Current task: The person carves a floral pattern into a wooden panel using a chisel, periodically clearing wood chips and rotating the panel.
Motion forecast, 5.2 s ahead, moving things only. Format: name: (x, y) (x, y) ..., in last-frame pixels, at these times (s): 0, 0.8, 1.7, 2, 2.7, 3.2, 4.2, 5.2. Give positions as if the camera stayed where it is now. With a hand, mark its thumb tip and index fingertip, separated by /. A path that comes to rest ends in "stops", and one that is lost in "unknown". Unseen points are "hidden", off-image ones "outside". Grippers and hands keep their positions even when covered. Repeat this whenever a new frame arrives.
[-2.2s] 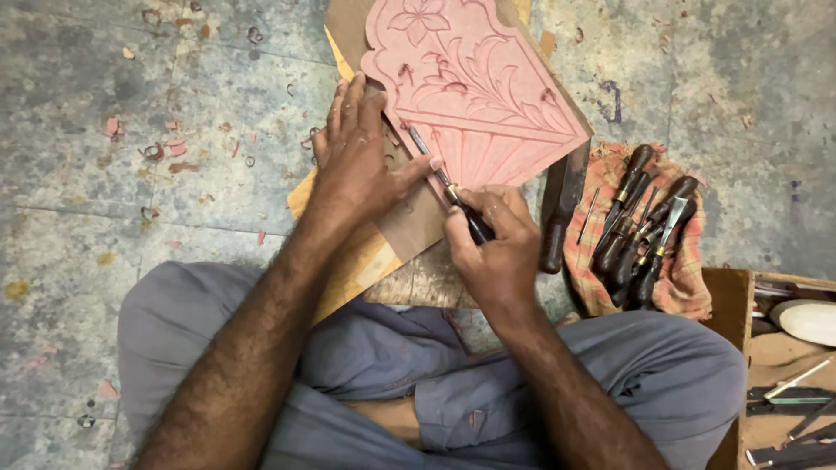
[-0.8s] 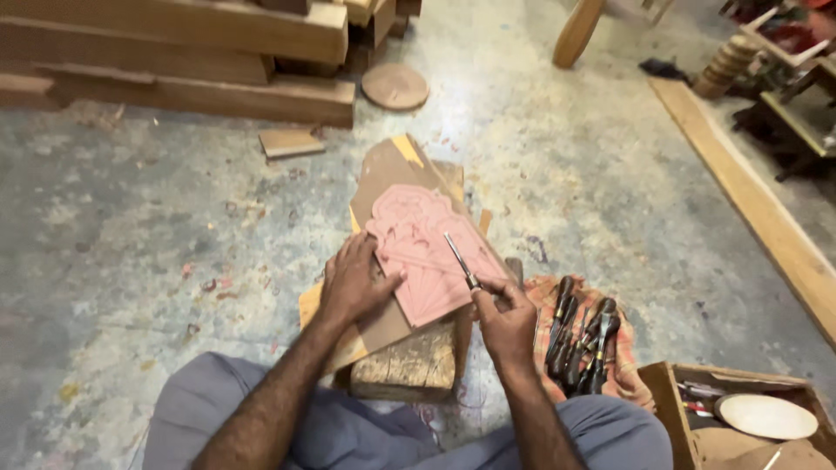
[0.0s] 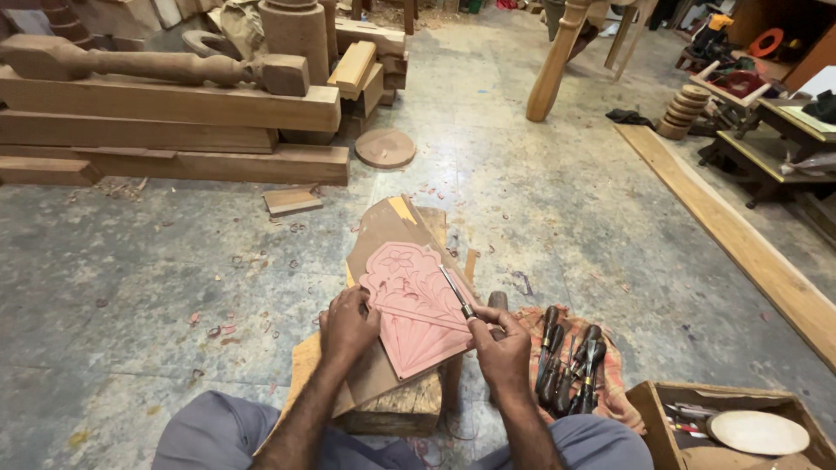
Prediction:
dark-handled carving chisel: (466, 309) (455, 305) (451, 311) (449, 313) (447, 324) (444, 329) (443, 322) (447, 322)
right hand: (472, 322)/(474, 310) (458, 321)/(463, 305) (453, 323)/(456, 310) (453, 325)/(457, 311) (452, 334)/(454, 325) (450, 340)/(454, 332) (446, 334)/(450, 322) (449, 334)/(454, 322)

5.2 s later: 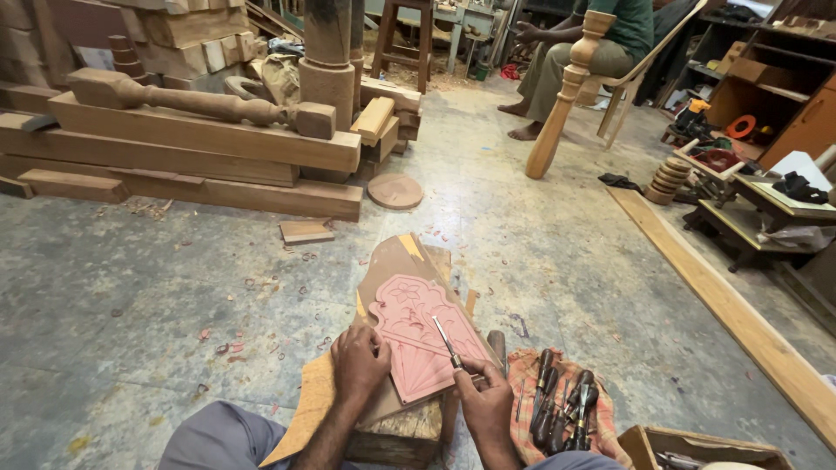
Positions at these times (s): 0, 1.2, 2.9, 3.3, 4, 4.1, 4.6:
dark-handled carving chisel: (456, 360) (454, 363) (451, 368) (445, 363) (425, 373) (422, 375) (410, 375)
left hand: (384, 343)/(375, 346) (385, 346)/(377, 337) (372, 442)/(340, 440) (413, 340)/(397, 340) (408, 354)/(402, 373) (407, 360)/(403, 376) (396, 352)/(397, 365)
right hand: (457, 372)/(462, 361) (456, 373)/(460, 363) (455, 380)/(457, 368) (448, 377)/(450, 367) (428, 384)/(432, 373) (426, 390)/(429, 378) (414, 390)/(416, 376)

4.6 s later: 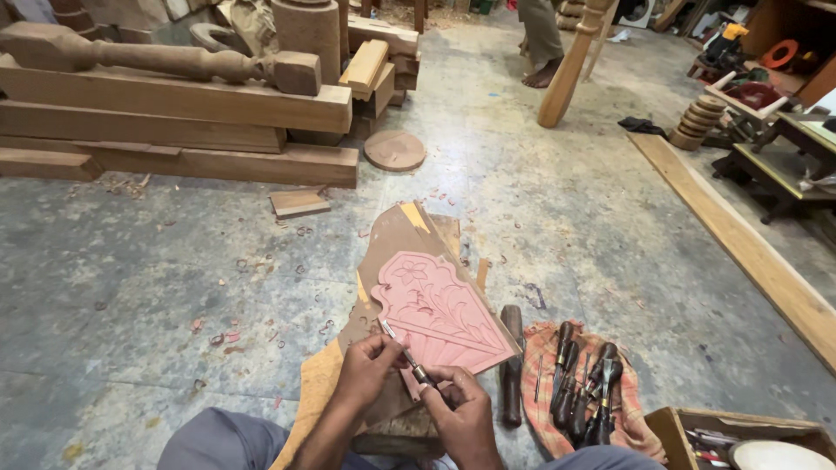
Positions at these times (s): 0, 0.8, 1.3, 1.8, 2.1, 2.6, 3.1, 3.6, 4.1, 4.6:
dark-handled carving chisel: (418, 372) (420, 375) (420, 378) (417, 379) (417, 379) (418, 378) (417, 380) (419, 377) (420, 378) (440, 367)
left hand: (402, 343)/(404, 357) (381, 327)/(388, 334) (374, 327)/(382, 335) (375, 326)/(383, 337) (376, 327)/(383, 337) (371, 323)/(383, 336) (374, 328)/(384, 338) (373, 323)/(384, 337) (376, 326)/(385, 337) (362, 325)/(368, 330)
right hand: (423, 389)/(425, 373) (425, 393)/(428, 375) (426, 394)/(427, 377) (424, 395)/(428, 379) (424, 393)/(424, 378) (424, 393)/(426, 379) (425, 396)/(427, 379) (426, 394)/(429, 379) (426, 392)/(428, 377) (448, 381)/(451, 369)

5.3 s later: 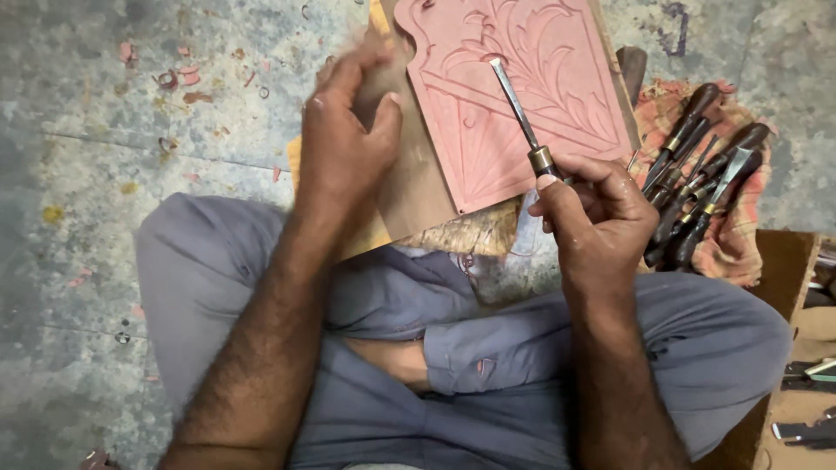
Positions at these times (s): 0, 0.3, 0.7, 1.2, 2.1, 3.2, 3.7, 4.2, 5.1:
dark-handled carving chisel: (539, 157) (545, 162) (535, 164) (514, 228) (498, 253) (493, 229) (488, 211) (488, 217) (481, 194)
left hand: (393, 106)/(391, 67) (451, 169)/(405, 41) (460, 144)/(416, 43) (484, 209)/(437, 50) (482, 213)/(427, 50) (476, 186)/(417, 35) (467, 167)/(412, 24) (467, 167)/(396, 23) (464, 150)/(410, 52)
right hand: (549, 180)/(558, 160) (553, 182)/(561, 165) (541, 183)/(549, 164) (519, 253)/(530, 234) (499, 280)/(506, 258) (498, 254)/(503, 233) (491, 233)/(497, 212) (492, 239)/(499, 219) (484, 214)/(490, 196)

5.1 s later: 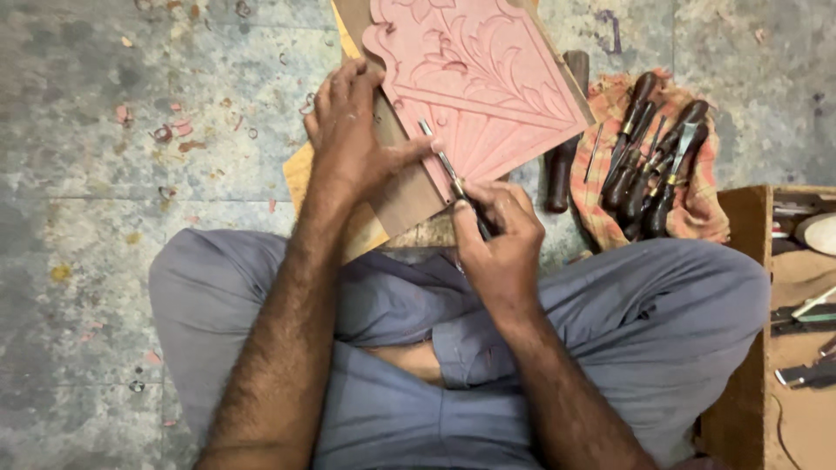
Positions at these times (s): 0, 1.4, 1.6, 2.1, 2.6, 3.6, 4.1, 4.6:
dark-handled carving chisel: (457, 188) (486, 178) (489, 180) (491, 183) (493, 176) (496, 173) (500, 168) (534, 134)
left hand: (437, 153)/(378, 72) (421, 135)/(376, 69) (421, 122)/(375, 71) (412, 96)/(372, 78) (412, 98)/(373, 82) (417, 123)/(367, 82) (408, 116)/(365, 86) (408, 111)/(364, 92)
right hand: (462, 205)/(465, 189) (489, 196)/(499, 179) (491, 197)/(498, 180) (493, 201)/(502, 182) (495, 197)/(501, 178) (496, 191)/(504, 174) (504, 186)/(511, 169) (537, 160)/(546, 140)

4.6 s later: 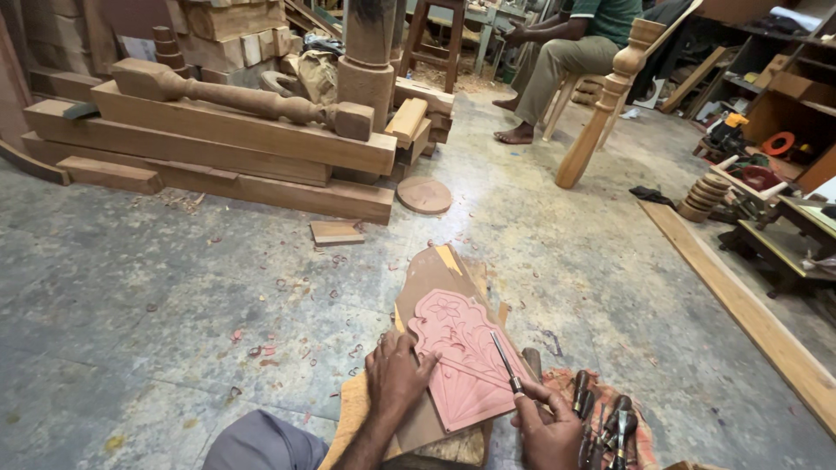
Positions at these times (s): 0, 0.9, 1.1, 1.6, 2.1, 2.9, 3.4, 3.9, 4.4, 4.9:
dark-handled carving chisel: (515, 383) (513, 409) (513, 408) (511, 409) (510, 408) (509, 405) (505, 409) (503, 405) stops
right hand: (519, 400)/(523, 388) (517, 420)/(522, 410) (518, 420)/(522, 411) (517, 421)/(520, 410) (514, 421)/(517, 410) (514, 419)/(517, 409) (510, 422)/(514, 411) (508, 420)/(510, 407) stops

